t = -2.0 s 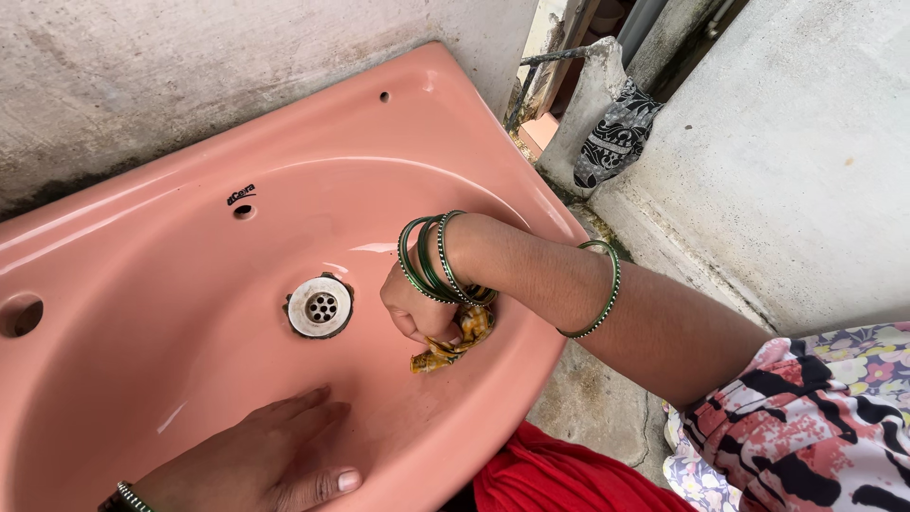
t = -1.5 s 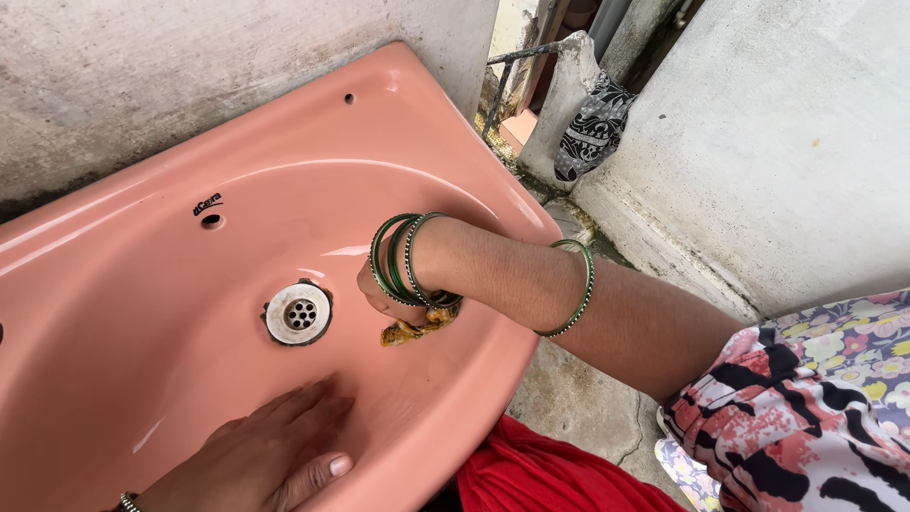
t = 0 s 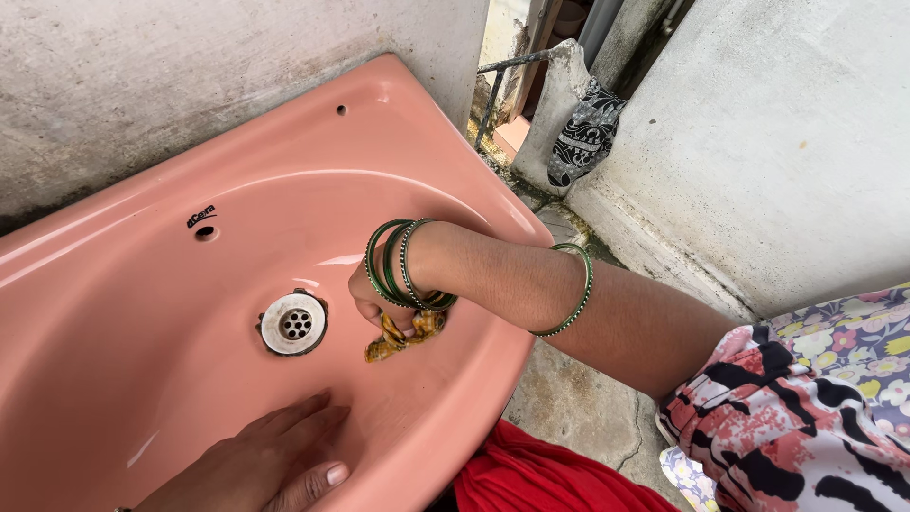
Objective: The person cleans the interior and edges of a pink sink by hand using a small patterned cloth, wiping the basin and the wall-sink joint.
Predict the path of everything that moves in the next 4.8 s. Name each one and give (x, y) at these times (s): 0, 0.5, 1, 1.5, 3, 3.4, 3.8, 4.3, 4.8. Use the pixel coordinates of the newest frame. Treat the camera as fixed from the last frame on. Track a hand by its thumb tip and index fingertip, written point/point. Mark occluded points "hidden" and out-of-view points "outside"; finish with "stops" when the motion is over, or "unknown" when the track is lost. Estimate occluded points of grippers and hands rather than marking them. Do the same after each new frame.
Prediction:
yellow patterned cloth: (404, 333) (394, 321) (397, 330) (368, 390) outside (224, 459) (206, 460) (153, 464) (204, 486)
left hand: (333, 471)/(327, 412) (336, 471)/(332, 409) (301, 454)/(278, 391) (288, 458)/(267, 398) (121, 489)/(160, 408) (22, 462)/(26, 382) (20, 453)/(24, 395) (30, 450)/(20, 400) (12, 451)/(10, 401)
right hand: (423, 338)/(403, 337) (422, 310)/(401, 307) (411, 326)/(389, 321) (380, 380)/(355, 385) outside (252, 449)/(220, 449) (247, 429)/(205, 445) (141, 506)/(94, 444) (265, 478)/(222, 491)

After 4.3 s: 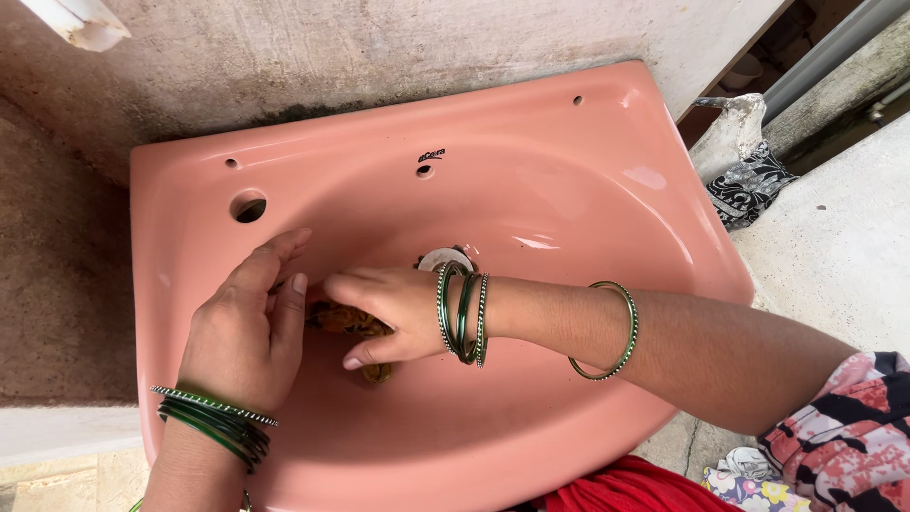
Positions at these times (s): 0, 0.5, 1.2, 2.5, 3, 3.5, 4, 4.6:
yellow patterned cloth: (355, 330) (358, 369) (347, 287) (355, 398) (370, 375) (378, 347) (376, 379) (407, 371)
left hand: (296, 279)/(295, 238) (294, 273)/(297, 235) (300, 274)/(303, 254) (322, 309)/(286, 249) (315, 302)/(255, 228) (314, 304)/(253, 228) (275, 301)/(253, 227) (287, 302)/(253, 226)
right hand: (342, 359)/(318, 295) (405, 383)/(369, 379) (379, 326)/(324, 293) (394, 419)/(331, 417) (389, 413)/(342, 397) (417, 374)/(379, 354) (401, 385)/(365, 358) (442, 395)/(408, 392)

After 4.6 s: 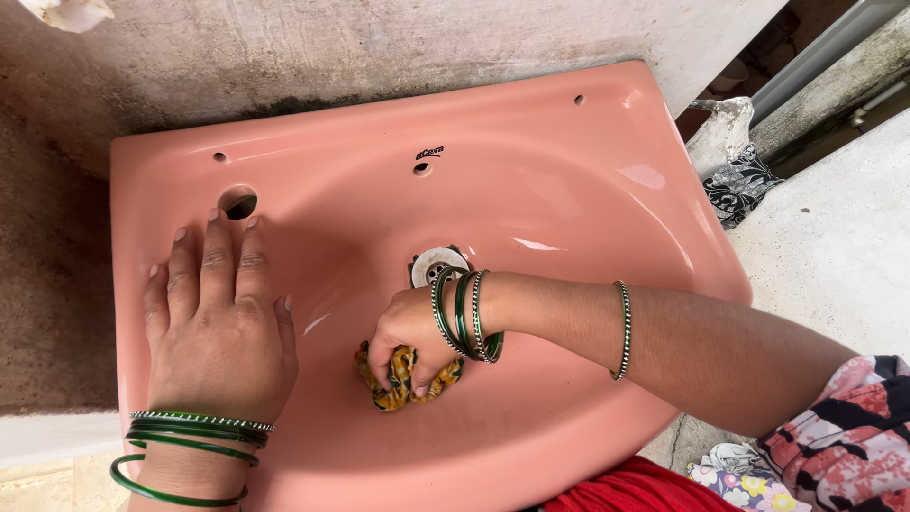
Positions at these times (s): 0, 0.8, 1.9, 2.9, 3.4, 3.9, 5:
yellow patterned cloth: (404, 375) (462, 393) (450, 398) (456, 410) (459, 391) (420, 391) (395, 345)
left hand: (281, 304)/(246, 224) (287, 302)/(247, 218) (294, 296)/(253, 212) (301, 302)/(257, 214) stops
right hand: (440, 400)/(405, 397) (502, 416)/(468, 418) (456, 434)/(432, 418) (496, 423)/(430, 427) (494, 403)/(456, 401) (455, 395)/(421, 399) (457, 329)/(393, 303)

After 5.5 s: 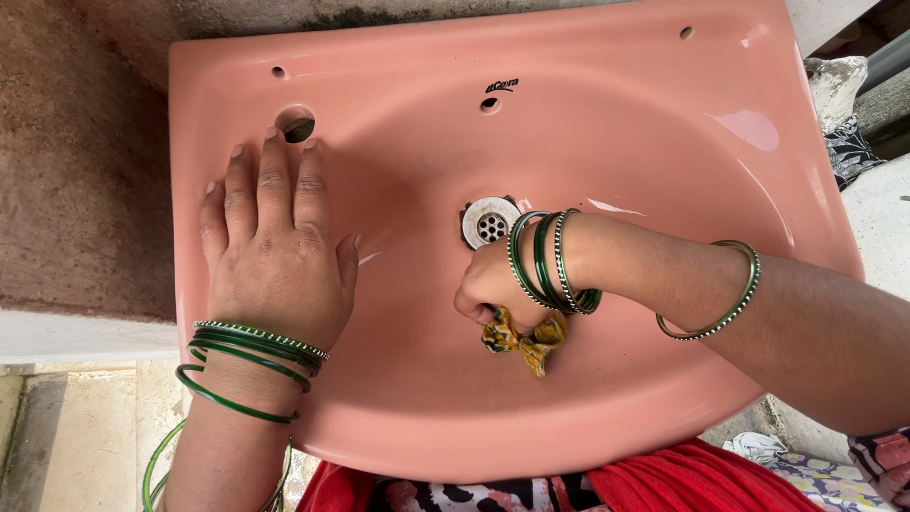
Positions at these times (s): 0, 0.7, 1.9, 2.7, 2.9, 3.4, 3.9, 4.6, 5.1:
yellow patterned cloth: (523, 336) (473, 360) (523, 414) (518, 391) (414, 331) (447, 276) (444, 223) (399, 265) (416, 237)
right hand: (534, 330)/(504, 319) (467, 362)/(429, 333) (522, 409)/(472, 402) (505, 382)/(448, 391) (434, 339)/(386, 334) (468, 279)/(432, 273) (473, 219)/(436, 185) (444, 310)/(387, 263) (473, 287)/(411, 227)

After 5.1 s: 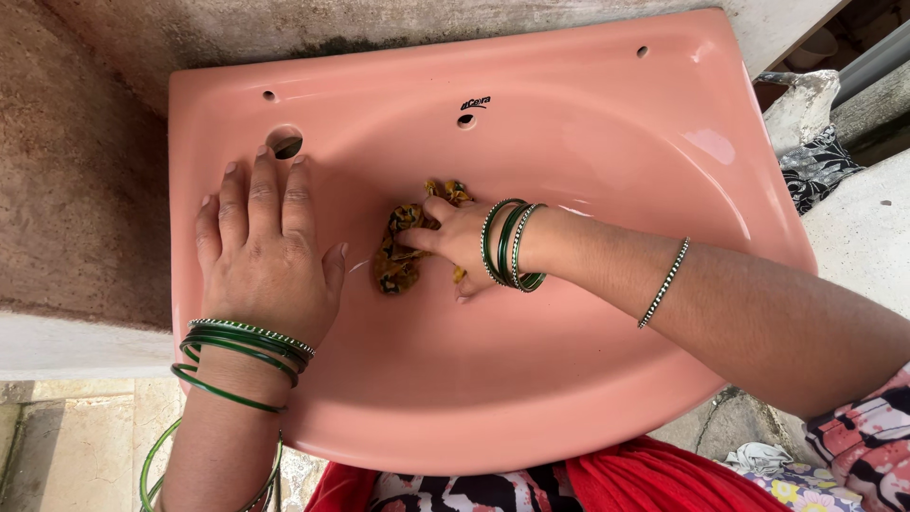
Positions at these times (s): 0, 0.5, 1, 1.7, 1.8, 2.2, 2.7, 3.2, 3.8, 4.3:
yellow patterned cloth: (407, 243) (420, 277) (401, 279) (415, 268) (406, 297) (391, 295) (410, 319) (421, 265) (370, 267) (335, 246)
left hand: (340, 253)/(293, 158) (342, 254)/(296, 160) (340, 252)/(296, 160) (338, 253)/(295, 161) (339, 254)/(295, 161) (341, 254)/(297, 159) (340, 255)/(298, 159) (340, 255)/(296, 160) (300, 246)/(294, 186) (323, 298)/(278, 199)
right hand: (461, 289)/(402, 234) (460, 278)/(401, 284) (429, 331)/(402, 310) (439, 301)/(425, 299) (435, 321)/(419, 320) (419, 310)/(397, 259) (410, 320)/(376, 297) (437, 276)/(394, 249) (413, 278)/(383, 287) (350, 273)/(330, 273)

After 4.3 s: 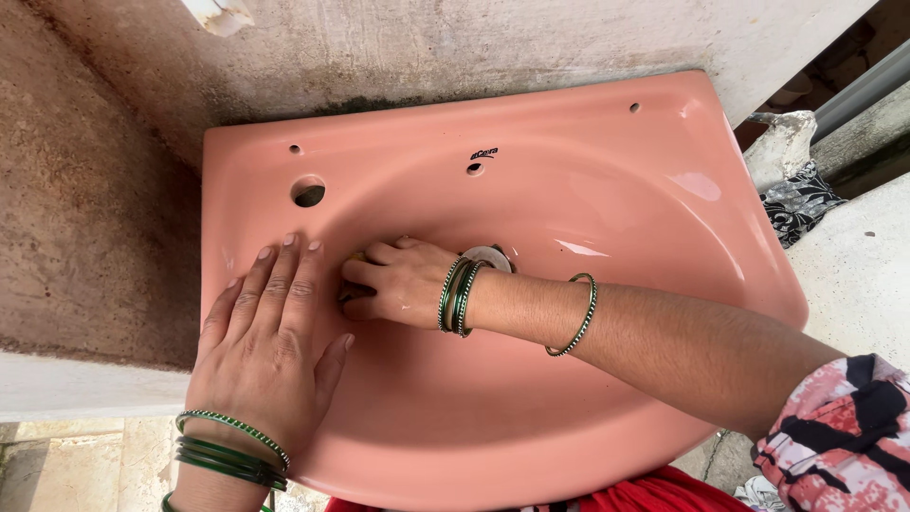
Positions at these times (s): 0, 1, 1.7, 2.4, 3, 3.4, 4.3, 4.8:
yellow patterned cloth: (354, 284) (359, 269) (380, 328) (330, 351) (327, 341) (315, 298) (317, 254) (307, 218)
left hand: (347, 336)/(308, 244) (359, 324)/(283, 240) (292, 322)/(256, 248) (257, 309)/(269, 271) (259, 305)/(273, 270) (262, 303)/(275, 268) (278, 311)/(267, 269) (333, 325)/(288, 257)
right hand: (369, 310)/(349, 310) (381, 295)/(356, 292) (406, 339)/(382, 331) (349, 358)/(313, 360) (364, 352)/(317, 363) (351, 324)/(305, 328) (342, 292)/(305, 285) (341, 260)/(285, 233)

